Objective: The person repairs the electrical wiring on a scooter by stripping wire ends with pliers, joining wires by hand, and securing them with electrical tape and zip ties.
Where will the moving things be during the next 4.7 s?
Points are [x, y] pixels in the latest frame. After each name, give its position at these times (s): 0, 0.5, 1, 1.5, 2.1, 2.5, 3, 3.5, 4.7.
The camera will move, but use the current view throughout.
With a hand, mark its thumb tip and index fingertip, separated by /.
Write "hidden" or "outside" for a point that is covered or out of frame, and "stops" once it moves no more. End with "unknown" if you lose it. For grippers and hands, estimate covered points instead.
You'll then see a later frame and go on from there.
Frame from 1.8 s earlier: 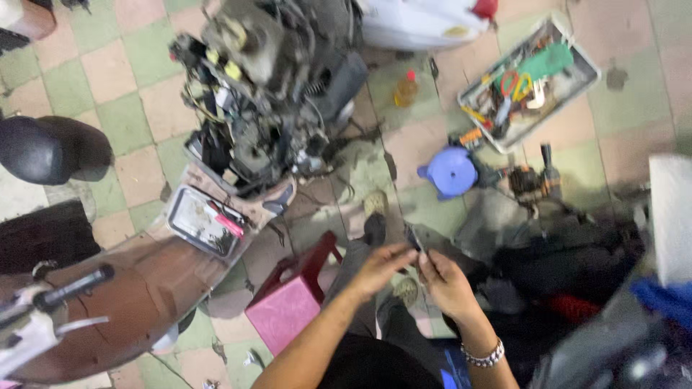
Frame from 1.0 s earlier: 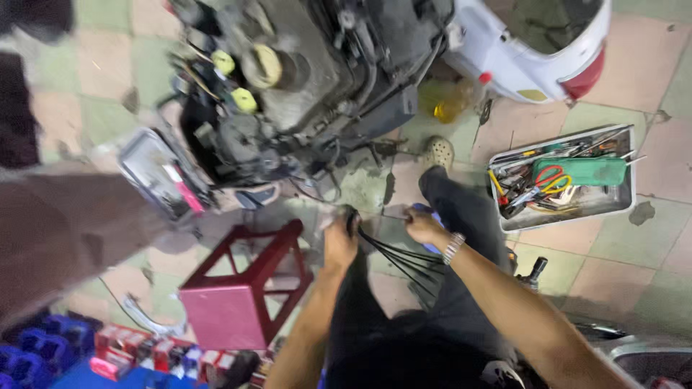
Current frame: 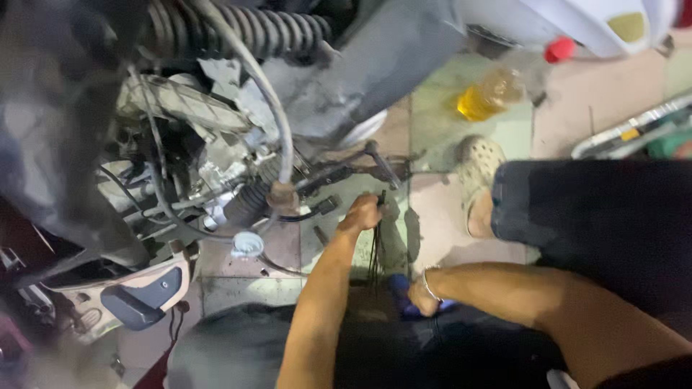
bundle of black zip ties: [375, 246] [465, 249] [691, 220] [437, 225] [394, 292] [378, 291] stops
scissors with red and yellow handles: outside outside outside [490, 165] [415, 260] stops
black zip tie: hidden hidden hidden hidden hidden hidden [349, 254] [326, 174] [280, 213]
left hand: [388, 209]/[377, 208] [420, 177]/[407, 176] [503, 173]/[492, 168] [393, 189]/[388, 187] [376, 224]/[374, 221] [367, 228]/[364, 215] [354, 265]/[341, 250] [244, 193]/[233, 171] [261, 233]/[251, 212]
right hand: [428, 315]/[425, 305] [448, 325]/[443, 294] [686, 197]/outside [487, 187]/[498, 167] [520, 106]/[510, 90] [395, 234]/[395, 212] [370, 262]/[361, 250] [348, 181]/[345, 172] [309, 218]/[309, 201]

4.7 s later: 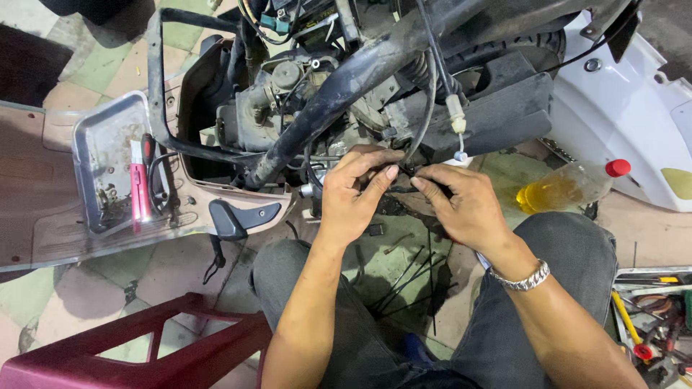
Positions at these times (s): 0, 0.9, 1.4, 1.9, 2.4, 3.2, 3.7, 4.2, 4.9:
black zip tie: [405, 169] [400, 182] [406, 184] [403, 192] [422, 210] [428, 197] [422, 192] [422, 182] [424, 195]
left hand: [396, 171]/[397, 155] [395, 188]/[392, 175] [402, 193]/[401, 180] [407, 207]/[402, 199] [441, 258]/[438, 249] [423, 239]/[425, 247] [410, 179]/[422, 177] [411, 172]/[422, 170] [413, 176]/[425, 176]
right hand: [418, 184]/[419, 175] [413, 191]/[412, 179] [409, 189]/[410, 181] [420, 191]/[405, 207] [418, 171]/[408, 185] [429, 195]/[413, 206] [430, 199]/[425, 203] [433, 196]/[427, 197] [441, 206]/[441, 198]

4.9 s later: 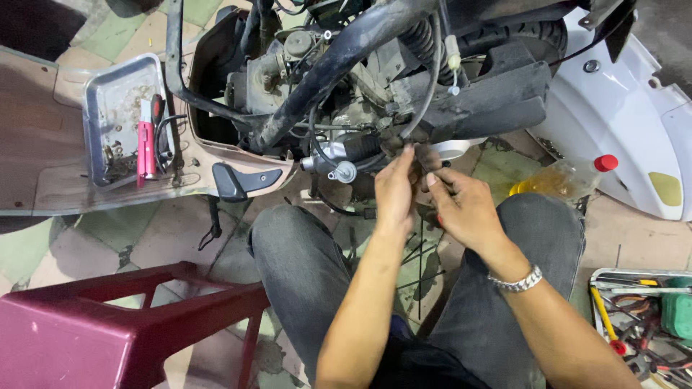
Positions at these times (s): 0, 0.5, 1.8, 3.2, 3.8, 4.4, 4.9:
black zip tie: [418, 168] [403, 148] [402, 141] [388, 144] [391, 148] [389, 141] [384, 141]
left hand: [410, 149]/[421, 152] [394, 156]/[384, 135] [393, 156]/[387, 137] [386, 151]/[385, 140] [387, 155]/[378, 140] stops
right hand: [433, 177]/[434, 171] [416, 154]/[412, 156] [407, 151]/[405, 151] [401, 147]/[401, 145] [405, 147]/[400, 143] [403, 140]/[401, 139] [401, 139]/[404, 146]

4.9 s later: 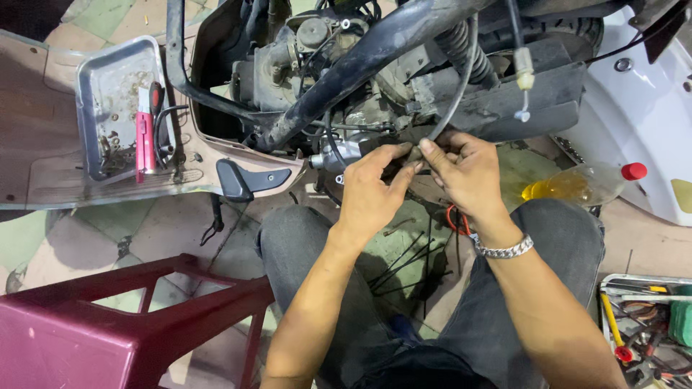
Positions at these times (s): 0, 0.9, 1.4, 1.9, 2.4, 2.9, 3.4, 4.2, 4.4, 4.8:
scissors with red and yellow handles: [463, 225] [463, 225] [463, 225] [463, 225] [463, 225] [463, 225] [472, 226] [460, 235] [444, 254] [469, 309]
black zip tie: [419, 158] [453, 187] [424, 159] [422, 169] [430, 167] [439, 164] [447, 162] stops
left hand: [413, 165]/[406, 147] [426, 156]/[438, 153] [408, 153]/[419, 153] [412, 152]/[423, 157] [438, 227]/[433, 224] [436, 305]/[445, 295] outside/[516, 388] [323, 283]/[315, 277] [406, 196]/[398, 180] [416, 164]/[413, 133]
right hand: [424, 143]/[425, 150] [480, 165]/[466, 186] [442, 162]/[430, 191] [445, 173]/[436, 197] [476, 227]/[475, 227] [450, 231]/[453, 226] [466, 241]/[475, 223] [454, 234]/[465, 223] [439, 257]/[447, 254] [500, 336]/[481, 322]

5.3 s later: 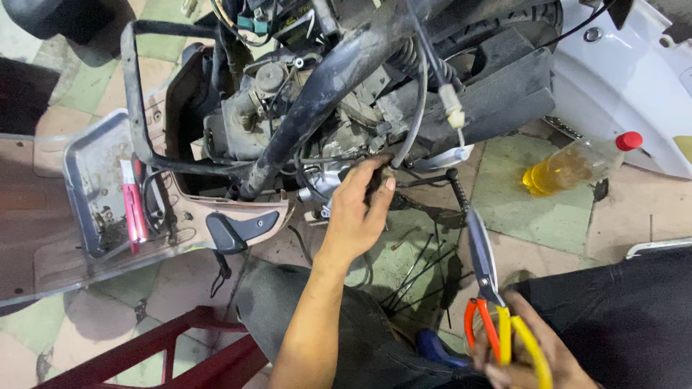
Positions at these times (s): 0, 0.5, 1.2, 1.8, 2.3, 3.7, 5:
scissors with red and yellow handles: [492, 303] [447, 180] [420, 259] [407, 267] [407, 267] [420, 247] [375, 229]
black zip tie: [414, 175] [406, 170] [428, 197] [391, 182] [390, 156] [414, 172] [427, 176]
left hand: [392, 182]/[386, 160] [400, 166]/[390, 158] [402, 171]/[384, 156] [385, 159]/[377, 164] [379, 154]/[372, 166] [396, 187]/[391, 163] [390, 178]/[384, 159]
right hand: [485, 348]/[474, 296] [408, 184]/[436, 161] [418, 261]/[429, 250] [392, 202]/[402, 206] [408, 156]/[408, 183] [419, 258]/[430, 242] [355, 233]/[375, 212]

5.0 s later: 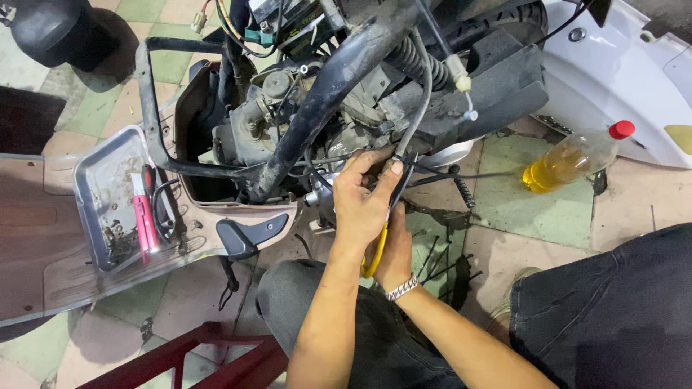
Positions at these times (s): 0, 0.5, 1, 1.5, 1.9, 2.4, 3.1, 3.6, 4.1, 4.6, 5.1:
scissors with red and yellow handles: [386, 221] [391, 215] [411, 260] [479, 235] [472, 234] [465, 254] stops
black zip tie: [432, 170] [433, 169] [474, 202] [474, 202] [474, 202] [474, 202] hidden hidden hidden hidden hidden
black zip tie: hidden hidden hidden hidden hidden [433, 243] [404, 189] [441, 206] [397, 195] stops
left hand: [399, 167]/[392, 150] [404, 170]/[396, 151] [406, 177]/[397, 158] [429, 257]/[425, 252] [421, 259]/[421, 261] [430, 250]/[428, 248] [376, 197]/[368, 181] [348, 181]/[343, 179] [373, 197]/[370, 185] stops
right hand: [365, 229]/[384, 208] [355, 222]/[385, 191] [398, 252]/[407, 242] [469, 251]/[488, 242] [457, 255]/[471, 243] [431, 239]/[441, 241] [423, 196]/[419, 185] [457, 209]/[454, 197] [421, 201]/[414, 198] [425, 202]/[424, 197] [423, 204]/[421, 200]

